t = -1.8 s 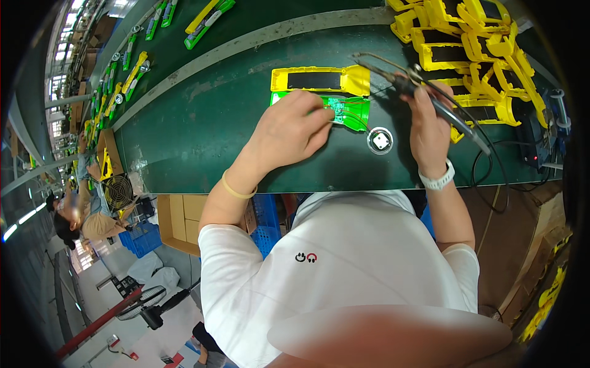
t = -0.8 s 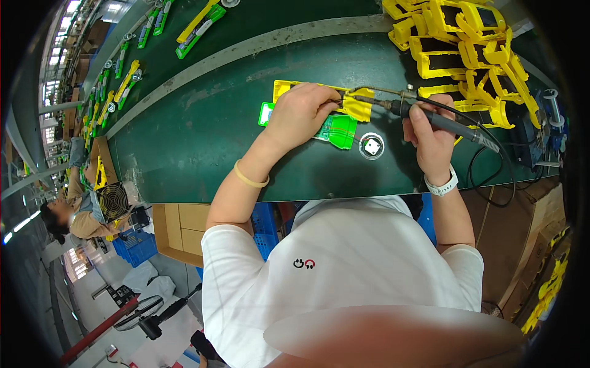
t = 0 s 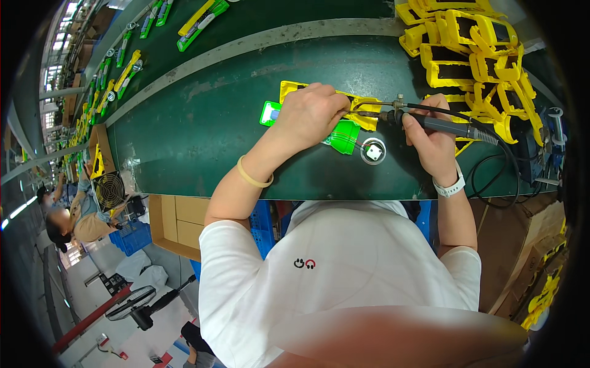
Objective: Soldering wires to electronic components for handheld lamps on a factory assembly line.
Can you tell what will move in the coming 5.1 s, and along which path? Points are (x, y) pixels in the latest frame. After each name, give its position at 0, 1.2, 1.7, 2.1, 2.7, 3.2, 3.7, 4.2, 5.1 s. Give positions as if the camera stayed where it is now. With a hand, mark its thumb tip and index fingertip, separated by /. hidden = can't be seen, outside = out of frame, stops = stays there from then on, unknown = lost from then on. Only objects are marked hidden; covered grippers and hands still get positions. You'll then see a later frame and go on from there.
soldering iron: (426, 121) (423, 106) (431, 130) (415, 131) (393, 135) (393, 130) (541, 164) hidden (412, 99)
yellow lamp shell with solar panel: (332, 103) (332, 107) (354, 123) (345, 121) (334, 118) (334, 119) (340, 132) (343, 134) outside
green lamp body with wired reflector: (312, 125) (313, 126) (336, 149) (333, 147) (317, 153) (317, 153) (317, 153) (317, 153) (239, 8)
yellow lamp shell with solar panel: hidden hidden hidden hidden hidden hidden hidden (520, 54) (348, 95)
left hand: (340, 113)/(342, 109) (348, 116)/(345, 111) (337, 132)/(332, 126) (317, 125)/(314, 114) (311, 114)/(312, 113) (310, 114)/(310, 112) (292, 118)/(293, 117) (310, 106)/(313, 93) (235, 26)/(233, 2)
right hand: (403, 120)/(418, 113) (406, 99)/(416, 91) (416, 121)/(424, 115) (395, 127)/(410, 119) (375, 131)/(391, 126) (373, 129)/(387, 122) (540, 177)/(547, 163) unknown

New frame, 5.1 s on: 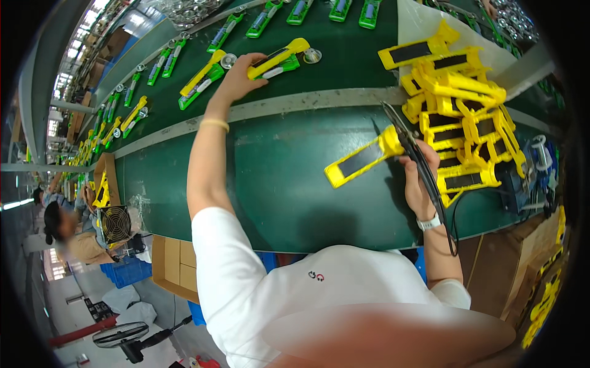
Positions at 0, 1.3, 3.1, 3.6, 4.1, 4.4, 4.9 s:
soldering iron: (417, 161) (437, 194) (420, 205) stops
yellow lamp shell with solar panel: (278, 58) (297, 96) stops
green lamp body with wired reflector: (277, 69) (294, 104) stops
yellow lamp shell with solar panel: (364, 158) (347, 158) stops
green lamp body with wired reflector: (264, 19) (347, 189) stops
left hand: (267, 84)/(268, 60) (335, 197)/(342, 184) (345, 192)/(345, 188) (346, 191)/(345, 188) (347, 193)/(345, 186) (329, 206)/(322, 195) (339, 200)/(351, 193)
right hand: (408, 164)/(416, 147) (438, 196)/(441, 181) (404, 202)/(413, 196) (406, 201)/(415, 194) (410, 201)/(418, 194) stops

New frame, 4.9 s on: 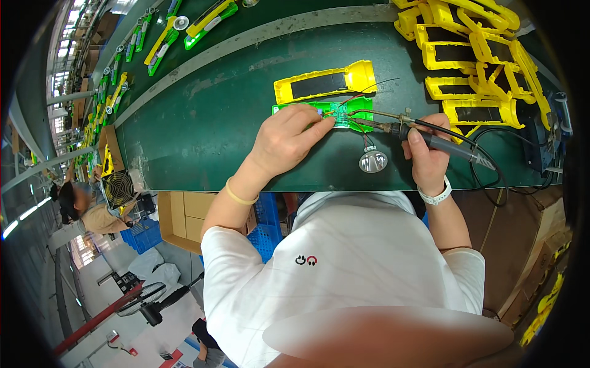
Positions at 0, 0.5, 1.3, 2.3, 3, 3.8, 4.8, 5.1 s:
soldering iron: (425, 138) (420, 137) (421, 139) (440, 95) (457, 105) (423, 111) (426, 91) (434, 95)
yellow lamp shell with solar panel: (324, 83) (324, 83) (324, 83) (324, 83) (324, 83) (331, 94) stops
green lamp body with wired reflector: (324, 115) (325, 114) (325, 115) (325, 116) (321, 112) (310, 118) (310, 126) (310, 126)
left hand: (317, 131)/(330, 122) (315, 131)/(329, 124) (316, 129)/(331, 124) (317, 128)/(331, 121) (348, 98)/(347, 92) (337, 100)/(339, 98) (337, 104)/(337, 93) (305, 113)/(303, 98)
right hand: (408, 133)/(420, 127) (399, 134)/(411, 128) (403, 135)/(414, 129) (448, 87)/(428, 71) (464, 103)/(455, 91) (400, 110)/(412, 104) (407, 84)/(412, 75) (423, 90)/(430, 83)

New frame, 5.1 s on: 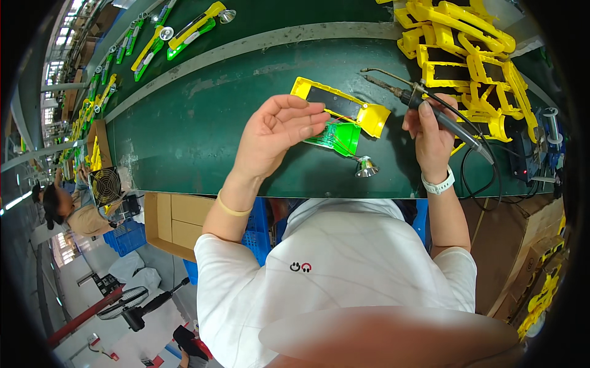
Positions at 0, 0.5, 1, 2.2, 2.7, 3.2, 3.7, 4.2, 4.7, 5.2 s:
soldering iron: (431, 111) (407, 111) (396, 113) (443, 128) (550, 163) (518, 193) (426, 118) (415, 123) (416, 121) (445, 141)
yellow lamp shell with solar panel: (339, 106) (333, 101) (331, 100) (331, 104) (334, 108) (331, 134) (253, 9) outside stops
green lamp body with wired reflector: (318, 134) (318, 132) (309, 133) (309, 133) (309, 133) (310, 148) (250, 24) (232, 17) stops
yellow lamp shell with solar panel: hidden hidden hidden hidden (531, 108) (486, 118) (353, 84) (347, 91) (337, 102) (329, 97)
green lamp body with wired reflector: hidden hidden hidden hidden outside outside outside outside (313, 131) (326, 128)
left hand: (310, 120)/(308, 106) (308, 122)/(315, 111) (305, 105)/(307, 99) (295, 97)/(293, 95) (288, 101)/(287, 97) (292, 135)/(295, 114) (248, 41)/(233, 22) outside (284, 134)/(296, 103) (314, 141)/(320, 125)
right hand: (421, 106)/(428, 100) (391, 105)/(402, 99) (381, 110)/(393, 102) (442, 127)/(451, 120) (551, 157)/(555, 150) (504, 212)/(522, 190) (411, 117)/(425, 100) (402, 121)/(406, 107) (401, 113)/(402, 99) (447, 136)/(445, 129)

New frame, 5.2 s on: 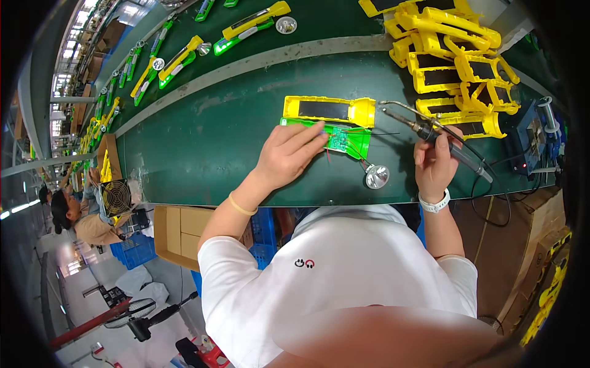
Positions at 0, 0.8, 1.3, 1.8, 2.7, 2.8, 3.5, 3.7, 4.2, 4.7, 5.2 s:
soldering iron: (441, 142) (422, 154) (411, 158) (418, 155) (422, 156) (421, 154) (410, 157) (423, 153) (414, 158) (409, 155) (433, 135)
left hand: (318, 151)/(323, 136) (330, 150)/(333, 146) (328, 144)/(329, 140) (328, 143)/(329, 139) (322, 149)/(327, 142) (323, 146)/(332, 139) (324, 148)/(333, 144) (323, 147)/(333, 144) (323, 146)/(332, 142) stops
right hand: (441, 136)/(440, 131) (409, 148)/(418, 143) (393, 154)/(404, 149) (406, 151)/(412, 144) (410, 152)/(419, 145) (407, 151)/(417, 145) (394, 153)/(405, 147) (408, 151)/(418, 143) (401, 154)/(411, 147) (394, 153)/(405, 144) (441, 130)/(413, 118)

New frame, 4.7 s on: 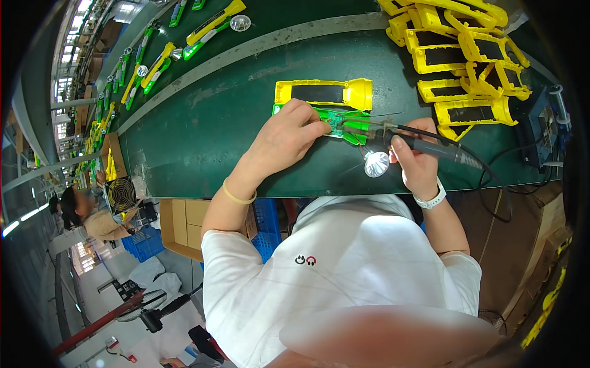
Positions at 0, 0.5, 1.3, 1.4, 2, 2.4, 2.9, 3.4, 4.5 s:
soldering iron: (409, 143) (435, 121) (457, 111) (449, 119) (419, 106) (413, 101) (414, 88) (431, 115) (387, 123)
yellow lamp shell with solar panel: (324, 94) (324, 94) (324, 94) (324, 94) (326, 103) (328, 103) (325, 104) (345, 116) (330, 108)
green lamp body with wired reflector: (324, 123) (322, 125) (312, 121) (307, 121) (310, 131) stops
left hand: (316, 135)/(325, 130) (319, 135)/(327, 127) (336, 108)/(335, 104) (331, 105)/(334, 99) (338, 110)/(340, 106) (338, 109)/(341, 105) (339, 110)/(341, 105) (354, 127)/(354, 122) (301, 110)/(303, 107)
right hand: (392, 141)/(405, 130) (444, 116)/(412, 102) (463, 110)/(451, 99) (444, 109)/(445, 104) (399, 104)/(411, 98) (390, 102)/(403, 95) (395, 81)/(402, 72) (422, 108)/(423, 99) (365, 122)/(379, 114)

